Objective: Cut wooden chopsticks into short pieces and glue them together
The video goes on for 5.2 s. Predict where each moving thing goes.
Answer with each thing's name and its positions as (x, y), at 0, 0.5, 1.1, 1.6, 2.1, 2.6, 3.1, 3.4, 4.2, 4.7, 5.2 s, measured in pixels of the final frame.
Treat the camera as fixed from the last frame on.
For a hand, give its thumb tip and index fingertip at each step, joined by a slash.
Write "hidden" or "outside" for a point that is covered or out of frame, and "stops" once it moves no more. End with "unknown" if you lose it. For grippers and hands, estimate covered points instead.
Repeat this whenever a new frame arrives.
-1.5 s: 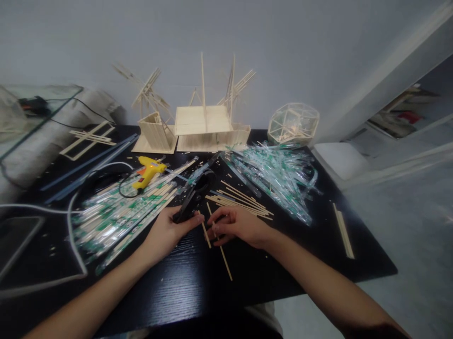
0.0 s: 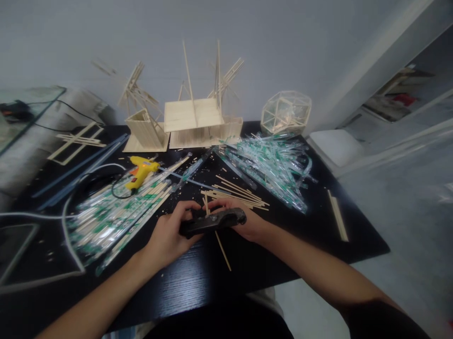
black cutting pliers: (212, 221) (204, 216) (192, 197) (197, 200) (198, 202) (189, 198) (189, 211) (188, 212) (187, 201) (187, 197) (188, 195)
cut wooden chopstick segment: (207, 206) (213, 193) (218, 191) (217, 192) (216, 192) (216, 194) (216, 202) (217, 207) (216, 197) stops
short wooden chopstick piece: hidden hidden hidden hidden hidden hidden hidden (219, 217) (238, 274) (238, 274) hidden
left hand: (200, 227)/(197, 210) (190, 220)/(191, 211) (179, 209)/(174, 197) (184, 212)/(177, 209) (180, 216)/(176, 215) (178, 207)/(169, 206) (192, 214)/(174, 217) (193, 215)/(176, 221) (191, 204)/(169, 218) (190, 202)/(171, 216) (192, 205)/(174, 214)
right hand: (207, 222)/(204, 212) (212, 210)/(212, 203) (220, 194)/(225, 172) (221, 195)/(222, 173) (220, 198)/(219, 178) (218, 199)/(219, 194) (220, 195)/(217, 197) (213, 202)/(210, 206) (216, 191)/(215, 195) (216, 198)/(214, 196) (216, 200)/(216, 195)

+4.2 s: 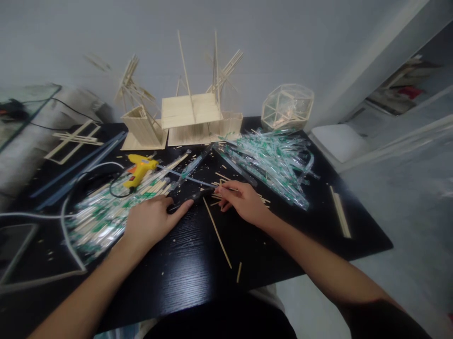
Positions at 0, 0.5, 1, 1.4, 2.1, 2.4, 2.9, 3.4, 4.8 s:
black cutting pliers: (187, 199) (187, 195) (188, 193) (184, 188) (189, 190) stops
cut wooden chopstick segment: (217, 195) (215, 192) (216, 193) (208, 200) (200, 206) stops
short wooden chopstick piece: (239, 272) (239, 272) hidden hidden hidden hidden hidden hidden (284, 312)
left hand: (191, 202)/(169, 216) (190, 200)/(171, 214) (192, 203)/(174, 212) (194, 203)/(190, 202) (196, 206)/(193, 207) (193, 205)/(188, 206) (195, 206)/(188, 211) stops
right hand: (216, 189)/(215, 193) (216, 196)/(214, 194) (217, 197)/(217, 193) (214, 205)/(213, 199) (212, 207)/(213, 206) outside (241, 279)/(231, 273) (249, 287)/(239, 277) outside

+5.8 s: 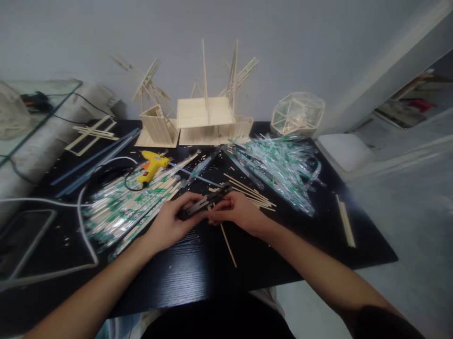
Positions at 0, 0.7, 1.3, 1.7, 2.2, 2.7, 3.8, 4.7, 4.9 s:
black cutting pliers: (205, 202) (214, 220) (216, 229) (218, 230) (206, 218) (192, 188) (201, 196) (185, 189) (190, 192)
cut wooden chopstick segment: (210, 213) (207, 208) (207, 213) (208, 214) (213, 200) (219, 191) (223, 192) (217, 192) (213, 191)
short wooden chopstick piece: (212, 216) (210, 210) (210, 215) (210, 216) (216, 203) hidden hidden hidden hidden
left hand: (206, 214)/(203, 206) (203, 221)/(208, 197) (204, 226)/(212, 205) (204, 228)/(212, 204) (195, 220)/(201, 199) (185, 198)/(176, 188) (186, 208)/(179, 206) (190, 195)/(178, 201) (190, 195)/(179, 210)
right hand: (208, 219)/(208, 205) (211, 216)/(210, 201) (210, 220)/(207, 205) (210, 222)/(208, 206) (212, 213)/(218, 196) (222, 194)/(229, 183) (228, 195)/(231, 190) (221, 199)/(220, 200) (221, 197)/(218, 198)

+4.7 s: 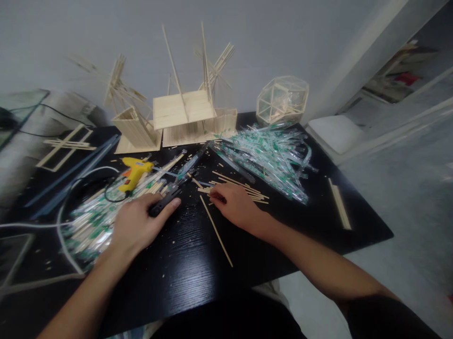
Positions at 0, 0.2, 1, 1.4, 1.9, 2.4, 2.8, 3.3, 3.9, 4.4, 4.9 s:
black cutting pliers: (172, 193) (177, 195) (179, 190) (186, 192) (190, 193) stops
left hand: (176, 199)/(166, 206) (175, 199)/(167, 216) (176, 195)/(169, 215) (180, 201)/(170, 203) (182, 203)/(171, 207) (183, 204)/(171, 208) (183, 205)/(171, 210) (184, 204)/(171, 209) (183, 205)/(170, 213) (182, 204)/(169, 211) (183, 205)/(173, 208)
right hand: (212, 199)/(210, 200) (211, 197)/(207, 198) (206, 195)/(201, 193) (205, 194)/(202, 194) (205, 196)/(202, 199) (206, 196)/(203, 202) (206, 196)/(205, 204) (207, 195)/(208, 206) (206, 196)/(207, 206) (206, 195)/(206, 201) (206, 195)/(204, 200)

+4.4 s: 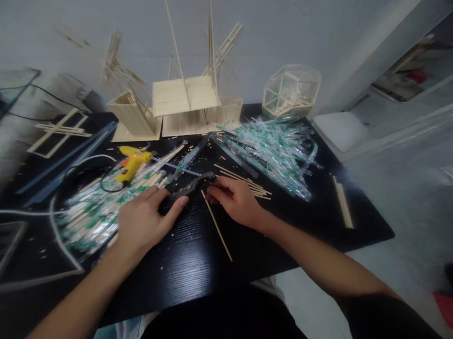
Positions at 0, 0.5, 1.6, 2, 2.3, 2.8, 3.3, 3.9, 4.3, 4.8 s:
black cutting pliers: (191, 186) (193, 186) (189, 185) (191, 185) (192, 186) (194, 187) (193, 187) (183, 175) (187, 182) (179, 174)
left hand: (182, 196)/(168, 203) (183, 197)/(172, 200) (181, 195)/(168, 208) (180, 195)/(170, 194) (184, 197)/(171, 192) (186, 198)/(170, 197) (185, 198)/(171, 194) (170, 187)/(173, 209) (180, 192)/(178, 199) (169, 184)/(175, 200)
right hand: (207, 188)/(206, 194) (207, 188)/(205, 193) (207, 186)/(207, 196) (207, 184)/(211, 198) (207, 183)/(212, 199) (208, 186)/(213, 201) (206, 185)/(213, 199) (207, 185)/(203, 189) (208, 183)/(203, 184) (214, 182)/(218, 181)

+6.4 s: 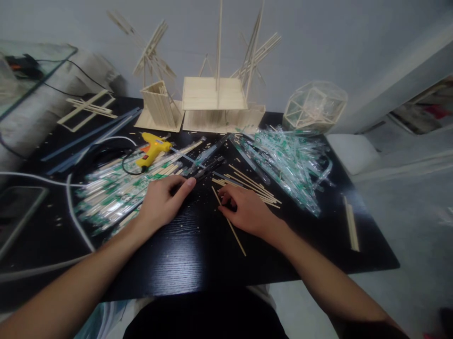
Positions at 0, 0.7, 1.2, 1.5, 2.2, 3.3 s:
black cutting pliers: (200, 172) (194, 173) (203, 179) stops
long wooden chopstick: (229, 221) (220, 203) (224, 236) (227, 231) (224, 223) (241, 190)
left hand: (194, 180)/(190, 193) (197, 184)/(187, 191) (207, 193)/(201, 196) (205, 192)/(196, 199) (204, 192)/(189, 202) (203, 193)/(193, 202)
right hand: (222, 207)/(219, 198) (224, 204)/(222, 197) (211, 232)/(212, 214) (210, 238)/(214, 236) (211, 220)/(213, 224) (230, 199)/(234, 199)

